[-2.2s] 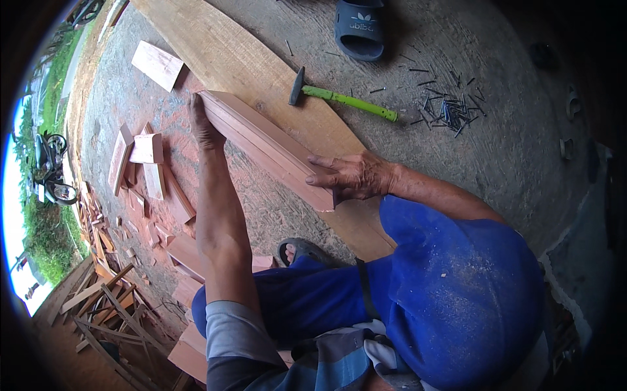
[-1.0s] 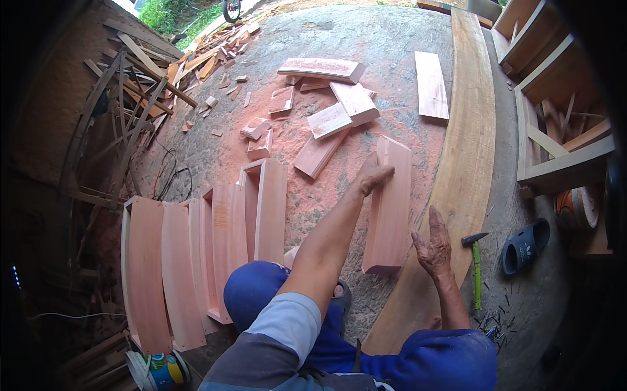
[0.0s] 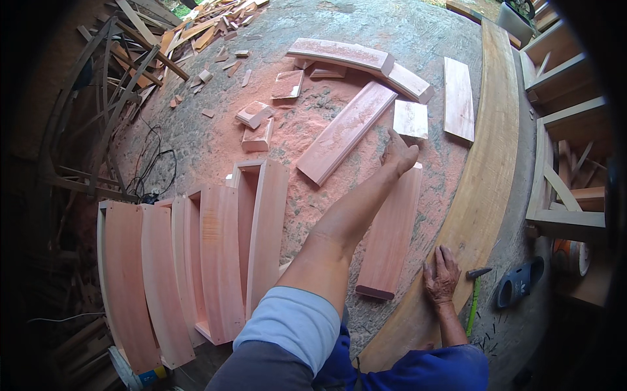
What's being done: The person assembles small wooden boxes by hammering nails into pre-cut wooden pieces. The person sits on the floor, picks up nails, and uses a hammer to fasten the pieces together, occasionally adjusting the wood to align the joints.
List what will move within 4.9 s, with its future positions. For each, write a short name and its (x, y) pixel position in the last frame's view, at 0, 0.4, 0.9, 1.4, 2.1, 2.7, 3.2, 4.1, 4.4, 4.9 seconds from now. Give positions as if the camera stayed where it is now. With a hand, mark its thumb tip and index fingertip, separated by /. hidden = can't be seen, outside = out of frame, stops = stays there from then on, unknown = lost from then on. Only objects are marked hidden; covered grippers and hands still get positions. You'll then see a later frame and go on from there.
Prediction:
small pink bevelled block: (255, 114) (255, 114) (255, 114) (255, 114) (260, 111) (268, 127) (292, 111) (445, 132) (521, 173) (527, 256)
small pink bevelled block: (258, 136) (258, 136) (258, 136) (258, 136) (258, 136) (261, 144) (276, 116) (413, 148) (463, 188) (517, 244)
left hand: (414, 147)/(390, 133) (336, 181)/(316, 159) (332, 195)/(312, 173) (324, 160)/(307, 144) (257, 109)/(252, 109) (262, 126)/(260, 129) (286, 124)/(278, 107) (422, 178)/(413, 112) (458, 207)/(505, 165) (518, 219)/(515, 198)
right hand: (427, 267)/(439, 248) (429, 266)/(440, 247) (377, 230)/(365, 217) (372, 176)/(378, 161) (368, 185)/(382, 171) (364, 186)/(377, 172) (368, 179)/(377, 166) (444, 141)/(454, 118) (525, 180)/(492, 160) (532, 269)/(520, 233)

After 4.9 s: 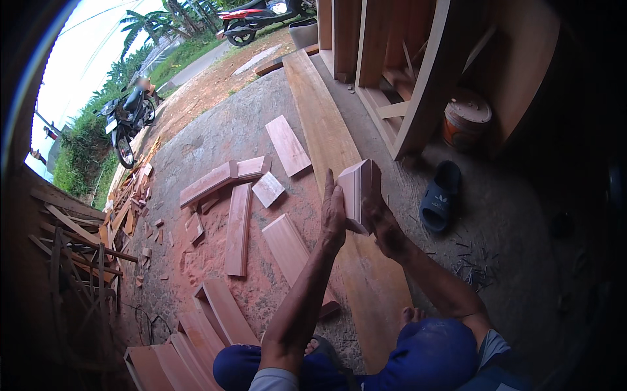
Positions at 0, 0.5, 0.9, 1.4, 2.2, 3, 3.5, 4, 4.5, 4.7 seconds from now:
small pink bevelled block: (362, 195) (379, 220) (380, 221) (394, 225) (415, 215) (394, 220) (393, 219) (396, 218) (392, 219) (399, 224)
small pink bevelled block: (348, 198) (370, 222) (373, 226) (386, 228) (403, 233) (387, 226) (388, 225) (390, 226) (387, 226) (393, 230)
left hand: (339, 184)/(338, 172) (357, 199)/(382, 200) (360, 200)/(378, 202) (382, 215)/(381, 184) (421, 244)/(394, 174) (388, 201)/(385, 193) (388, 201)/(389, 196) (385, 201)/(398, 205) (386, 202)/(392, 201) (397, 212)/(385, 185)
right hand: (373, 197)/(360, 186) (377, 252)/(385, 201) (373, 252)/(389, 201) (390, 260)/(410, 207) (401, 256)/(411, 220) (390, 261)/(402, 202) (394, 262)/(399, 202) (399, 258)/(400, 200) (392, 263)/(398, 206) (396, 260)/(406, 213)

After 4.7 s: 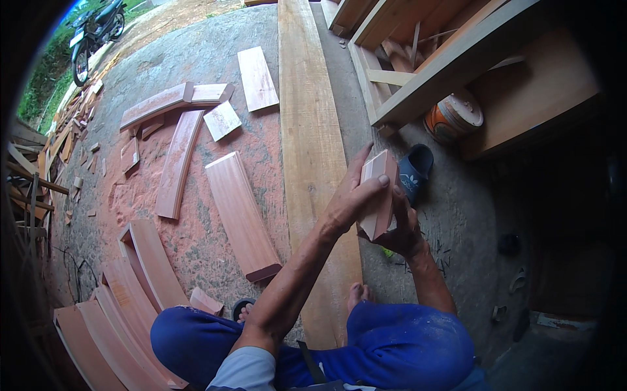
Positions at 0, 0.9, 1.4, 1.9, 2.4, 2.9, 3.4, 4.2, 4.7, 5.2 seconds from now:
pale square wooden block: (221, 120) (221, 120) (221, 120) (221, 120) (234, 119) (340, 169) (365, 187) (343, 190) (349, 202) (339, 199)
small pink bevelled block: (384, 194) (357, 185) (324, 176) (318, 179) (317, 177) (359, 184) (377, 204) (361, 194) (363, 200) (355, 195)
small pink bevelled block: (369, 197) (340, 190) (275, 187) (265, 201) stops
left hand: (384, 179)/(369, 146) (351, 177)/(321, 144) (279, 172)/(258, 160) (253, 125)/(221, 119) (211, 122)/(229, 110) (329, 168)/(337, 148) (383, 206)/(376, 151) (338, 158)/(354, 165) (338, 169)/(359, 180) (347, 169)/(347, 167)
right hand: (362, 231)/(393, 183) (354, 216)/(363, 172) (320, 196)/(325, 165) (315, 201)/(315, 172) (313, 202)/(313, 171) (361, 198)/(366, 160) (355, 229)/(393, 186) (366, 224)/(370, 185) (366, 220)/(367, 190) (359, 206)/(356, 176)

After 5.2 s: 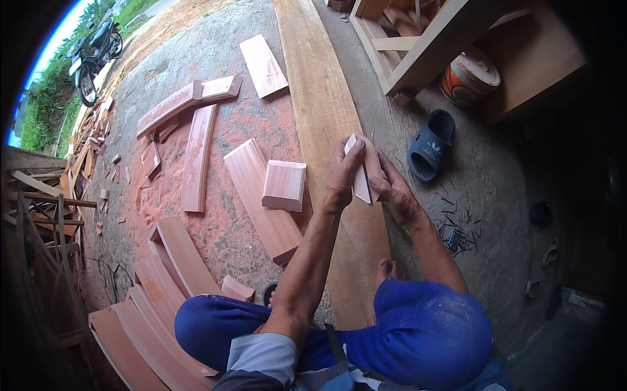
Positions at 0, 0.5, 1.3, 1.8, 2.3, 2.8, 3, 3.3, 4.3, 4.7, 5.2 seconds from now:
pale square wooden block: (359, 174) (336, 197) (342, 276) stops
small pink bevelled block: (373, 168) (380, 167) (353, 167) (331, 172) (325, 173) (326, 166) (327, 169) (323, 171) (329, 173) stops
small pink bevelled block: (284, 185) (284, 185) (284, 185) (234, 178) (219, 196) stops
small steel nail: hidden hidden hidden hidden hidden hidden hidden (469, 217) (350, 150) stops
left hand: (363, 142)/(364, 141) (312, 183)/(318, 170) (340, 211)/(328, 206) (256, 188)/(230, 167) (332, 169)/(317, 153) (331, 160)/(322, 144) (332, 164)/(324, 147) (332, 162)/(323, 147) (342, 160)/(333, 145) (345, 160)/(336, 146) (347, 154)/(344, 149)
right hand: (377, 179)/(374, 149) (388, 171)/(381, 152) (376, 161)/(357, 157) (341, 187)/(346, 180) (382, 201)/(378, 200) (482, 225)/(482, 223) (482, 228)/(483, 226) (470, 218)/(470, 217) (355, 148)/(352, 145) (350, 152)/(348, 146) (361, 157)/(355, 140)

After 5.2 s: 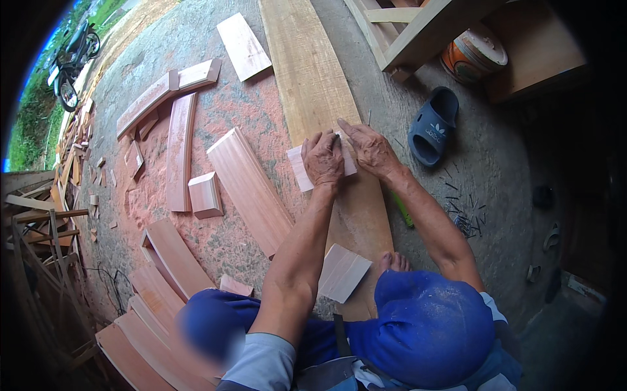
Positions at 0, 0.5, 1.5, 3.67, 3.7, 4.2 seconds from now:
small pink bevelled block: (321, 163) (321, 161) (321, 160) (320, 151) stops
green-handled hammer: (400, 205) (385, 167) (358, 140) (377, 224) stops
left hand: (339, 139)/(335, 133) (338, 139)/(336, 134) (334, 139)/(330, 128) (322, 145)/(314, 130) (321, 144)/(315, 130) (300, 140)/(297, 126)
right hand: (355, 142)/(347, 123) (385, 183)/(388, 171) (376, 175)/(371, 140) (464, 201)/(463, 198) (463, 200)/(463, 196) (470, 201)/(470, 198)

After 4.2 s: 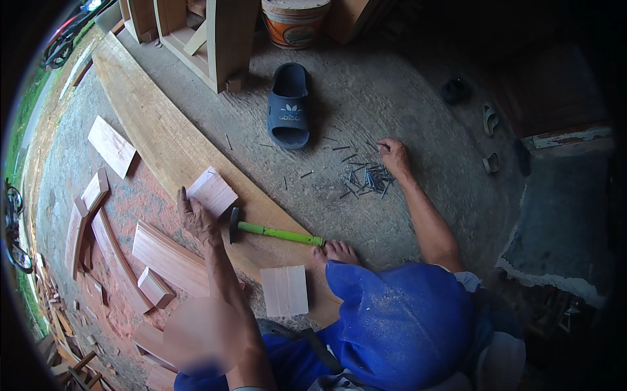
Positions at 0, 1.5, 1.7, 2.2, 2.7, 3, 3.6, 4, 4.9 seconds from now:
green-handled hammer: (273, 233) (273, 233) (273, 233) (254, 233) (291, 208) (277, 211) (269, 213) (278, 207) (276, 208)
small steel nail: (378, 146) (270, 189) (261, 195) (236, 197) (263, 204) stops
left hand: (191, 198)/(182, 187) (271, 192)/(273, 190) (255, 197)/(257, 197) (238, 204)/(240, 204) (264, 211)/(261, 213) (261, 210)/(256, 211) (261, 211)/(255, 211) (258, 210)/(254, 212) (254, 211)/(250, 210)
right hand: (378, 146)/(378, 144) (271, 178)/(273, 182) (261, 184)/(263, 187) (280, 238)/(268, 219) (315, 214)/(302, 194) (308, 215)/(285, 198) (304, 212)/(276, 199) (306, 209)/(287, 191) (306, 212)/(283, 194)

